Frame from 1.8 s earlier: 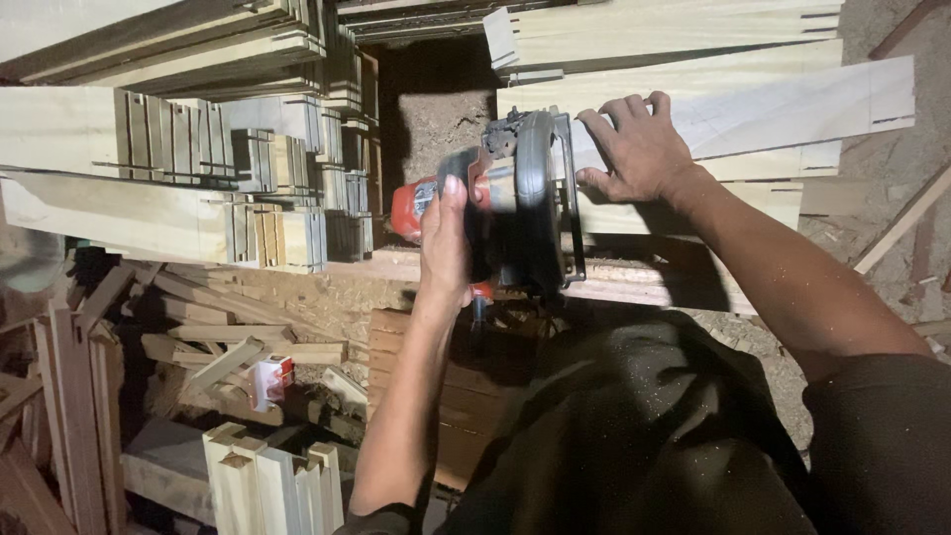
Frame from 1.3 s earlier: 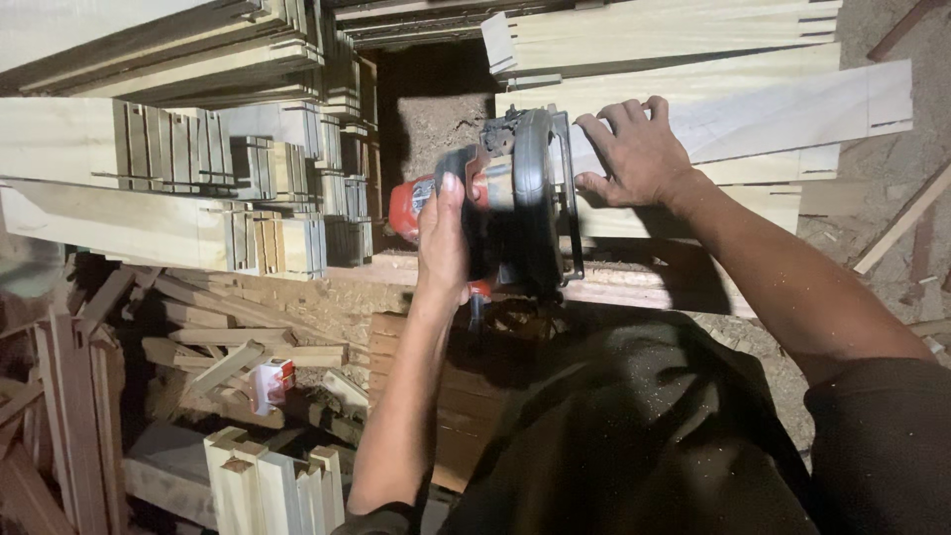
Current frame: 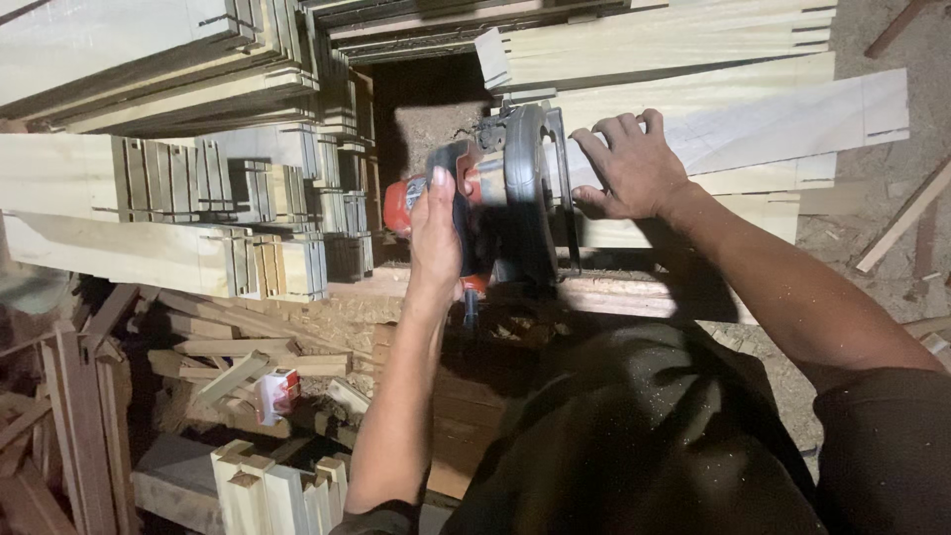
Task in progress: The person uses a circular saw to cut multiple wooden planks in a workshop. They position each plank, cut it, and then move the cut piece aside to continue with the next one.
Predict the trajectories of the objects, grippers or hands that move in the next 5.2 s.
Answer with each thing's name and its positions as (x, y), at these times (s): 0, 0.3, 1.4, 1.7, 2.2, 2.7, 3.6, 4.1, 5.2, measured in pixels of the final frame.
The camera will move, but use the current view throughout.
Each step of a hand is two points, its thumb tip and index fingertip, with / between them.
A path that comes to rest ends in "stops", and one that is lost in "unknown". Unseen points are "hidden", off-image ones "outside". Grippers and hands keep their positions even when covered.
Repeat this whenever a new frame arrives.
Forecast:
red and black circular saw: (496, 198) (495, 191) (495, 166) (490, 139) (451, 226) (445, 321) (463, 328) (464, 320) (519, 288)
pale gray notched wooden plank: (722, 134) (723, 134) (722, 140) (720, 142) (714, 135) (741, 144) (741, 215) (702, 242) (668, 168)
left hand: (437, 173)/(471, 167) (436, 169)/(473, 169) (425, 131)/(461, 160) (429, 95)/(459, 128) (385, 203)/(430, 207) (387, 312)/(412, 279) (450, 333)/(425, 300) (431, 330)/(437, 294) (526, 233)/(526, 210)
right hand: (573, 193)/(582, 134) (574, 195)/(580, 134) (594, 206)/(580, 137) (578, 197)/(583, 137) (578, 194)/(586, 129) (563, 183)/(587, 142) (690, 248)/(717, 161) (696, 294)/(723, 215) (722, 124)/(732, 164)

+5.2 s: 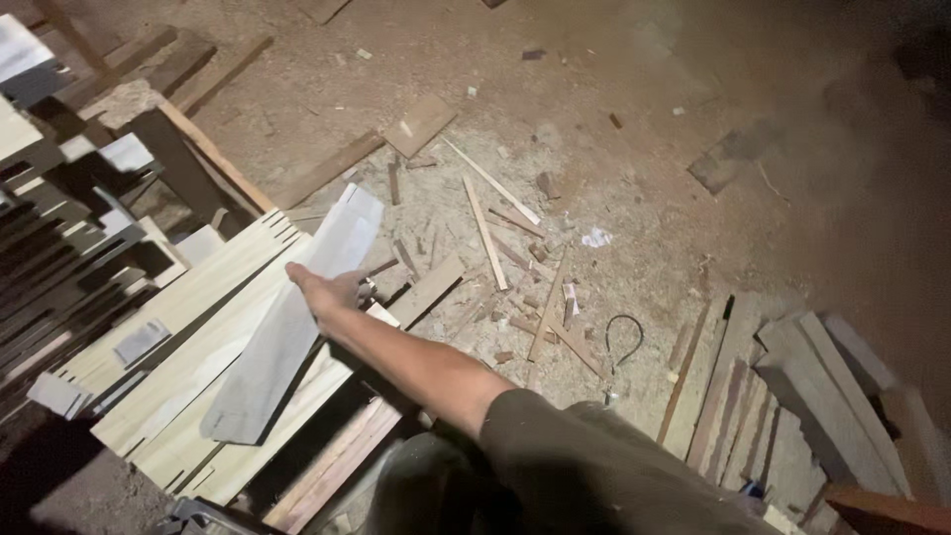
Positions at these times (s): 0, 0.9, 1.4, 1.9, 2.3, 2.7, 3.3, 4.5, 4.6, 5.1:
red and black circular saw: (215, 520) outside outside outside outside (241, 519) (263, 478) (265, 470) (260, 471) (255, 472)
pale gray notched wooden plank: (297, 312) (258, 339) (276, 335) (306, 283) (297, 272) (313, 266) stops
right hand: (291, 267)/(338, 274) (255, 424)/(205, 372) (282, 405)/(216, 366) (309, 368)/(254, 329) (298, 375)/(243, 338) (298, 375)/(247, 339) stops

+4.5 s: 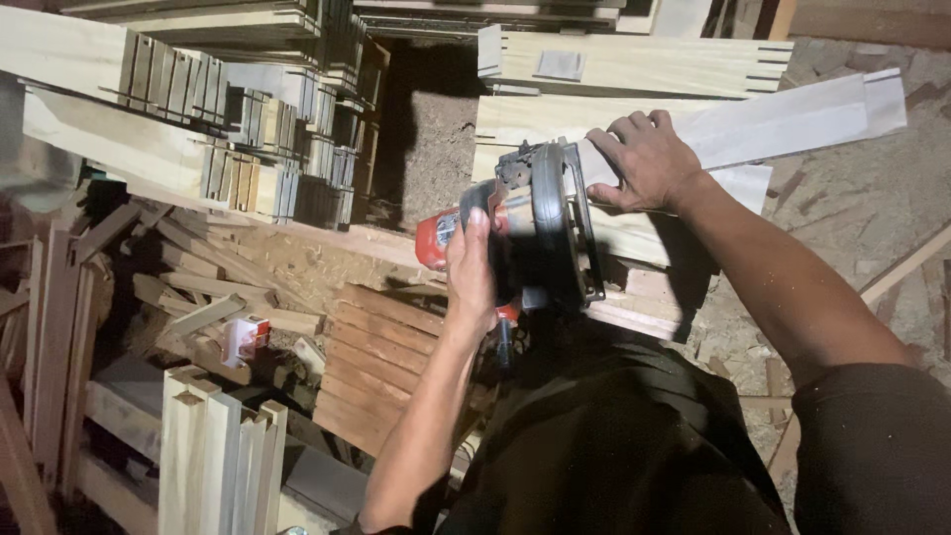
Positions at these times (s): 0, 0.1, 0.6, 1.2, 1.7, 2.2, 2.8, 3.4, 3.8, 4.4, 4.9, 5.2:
red and black circular saw: (523, 232) (522, 229) (521, 227) (521, 221) (520, 216) (518, 210) (516, 203) (514, 193) (513, 187) (512, 174) (495, 138) (450, 214)
pale gray notched wooden plank: (722, 135) (723, 133) (723, 134) (723, 135) (723, 136) (721, 136) (723, 139) (723, 139) (724, 140) (722, 147) (722, 147) (712, 152)
left hand: (475, 209)/(499, 194) (474, 211)/(495, 191) (472, 208)/(494, 186) (471, 206)/(493, 185) (469, 198)/(497, 185) (468, 190)/(492, 174) (464, 184)/(493, 179) (463, 170)/(494, 176) (460, 160)/(490, 173) (452, 140)/(482, 165) (441, 102)/(474, 125) (388, 193)/(427, 203)
right hand: (588, 194)/(595, 135) (588, 194)/(596, 135) (589, 194)/(595, 136) (588, 194)/(595, 138) (588, 195)/(596, 139) (591, 195)/(594, 139) (591, 201)/(593, 143) (598, 212)/(591, 143) (618, 221)/(590, 142) (619, 227)/(589, 146) (598, 193)/(595, 147) (596, 191)/(588, 148)

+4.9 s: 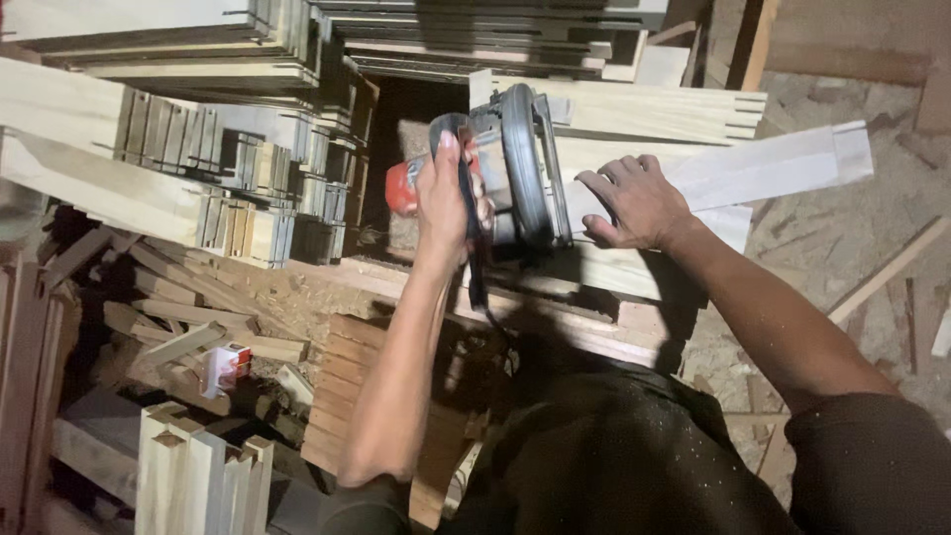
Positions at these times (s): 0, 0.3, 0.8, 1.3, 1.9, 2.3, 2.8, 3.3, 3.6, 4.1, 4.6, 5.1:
red and black circular saw: (492, 172) (448, 246) (418, 314) (419, 325) (452, 317) (493, 293) (515, 278) (526, 273) (527, 271) (527, 270) (527, 266) (526, 262)
pale gray notched wooden plank: (704, 180) (695, 184) (714, 192) (720, 212) (714, 215) (717, 196) (713, 179) stops
left hand: (440, 139)/(471, 160) (388, 227)/(426, 235) (363, 300)/(398, 289) (372, 323)/(400, 311) (448, 367)/(411, 290) (487, 341)/(447, 265) (467, 263)/(502, 259) (476, 261)/(496, 234) (478, 262)/(496, 238) (479, 257)/(498, 237) (479, 255)/(495, 231) (476, 250)/(495, 228)
right hand: (589, 221)/(585, 177) (587, 219)/(578, 177) (641, 250)/(639, 174) (657, 245)/(665, 190) (632, 195)/(636, 168) (594, 235)/(609, 173) (586, 234)/(595, 172) stops

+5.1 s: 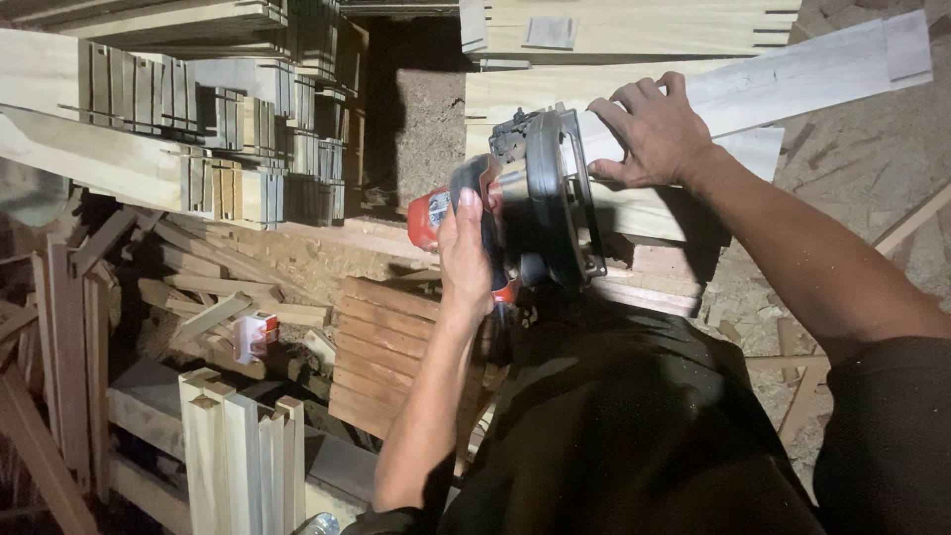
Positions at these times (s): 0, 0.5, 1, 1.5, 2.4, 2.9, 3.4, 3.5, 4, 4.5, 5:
red and black circular saw: (522, 202) (522, 196) (518, 187) (520, 179) (519, 165) (514, 158) (513, 150) (512, 147) (498, 116) (455, 231) (435, 281)
pale gray notched wooden plank: (736, 97) (737, 97) (736, 100) (737, 100) (740, 100) (739, 99) (739, 101) (739, 101) (743, 102) (750, 111) (775, 140)
left hand: (464, 193)/(485, 169) (464, 183)/(492, 168) (460, 175)/(486, 159) (459, 163)/(490, 184) (453, 148)/(489, 163) (450, 134)/(489, 138) (447, 121)/(476, 151) (445, 121)/(480, 143) (431, 79)/(472, 104) (387, 214)/(432, 216) (370, 276)/(404, 253)
right hand: (590, 174)/(598, 107) (592, 174)/(599, 110) (592, 175)/(599, 111) (593, 175)/(601, 112) (596, 176)/(601, 114) (596, 175)/(599, 113) (598, 179)/(600, 114) (598, 178)/(601, 115) (598, 176)/(599, 115) (596, 165)/(584, 137) (678, 213)/(707, 135)

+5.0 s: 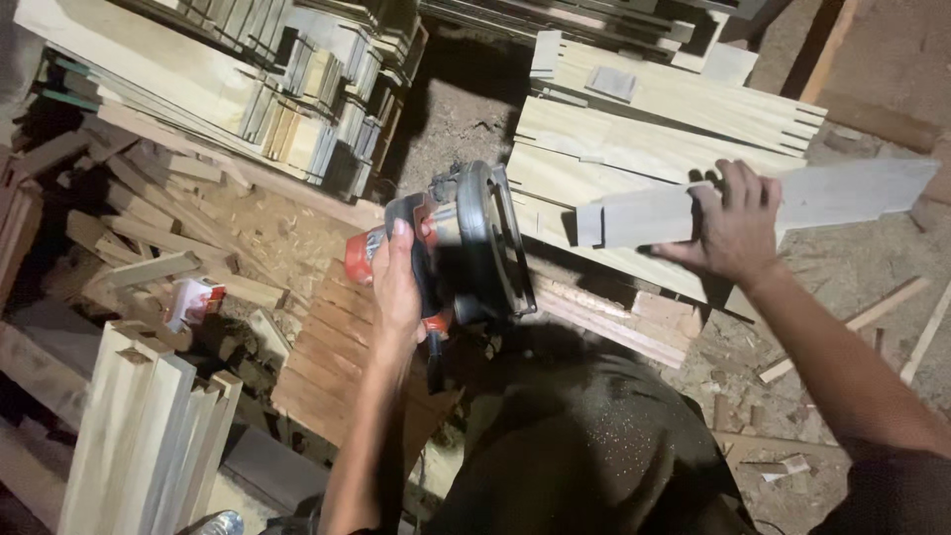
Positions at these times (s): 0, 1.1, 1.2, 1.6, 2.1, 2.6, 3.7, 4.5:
red and black circular saw: (453, 247) (453, 267) (452, 273) (443, 267) (438, 281) (451, 280) (445, 294) (435, 294)
pale gray notched wooden plank: (755, 205) (673, 215) (663, 221) outside outside outside outside hidden
left hand: (397, 223)/(428, 214) (404, 238)/(435, 241) (401, 242)/(436, 239) (397, 242)/(427, 229) (404, 261)/(411, 238) (417, 283)/(409, 257) (423, 286)/(419, 260) (418, 294)/(411, 267)
right hand: (664, 249)/(701, 189) (746, 255)/(775, 219) (736, 268)/(774, 227) (896, 61)/(893, 64) outside outside outside outside

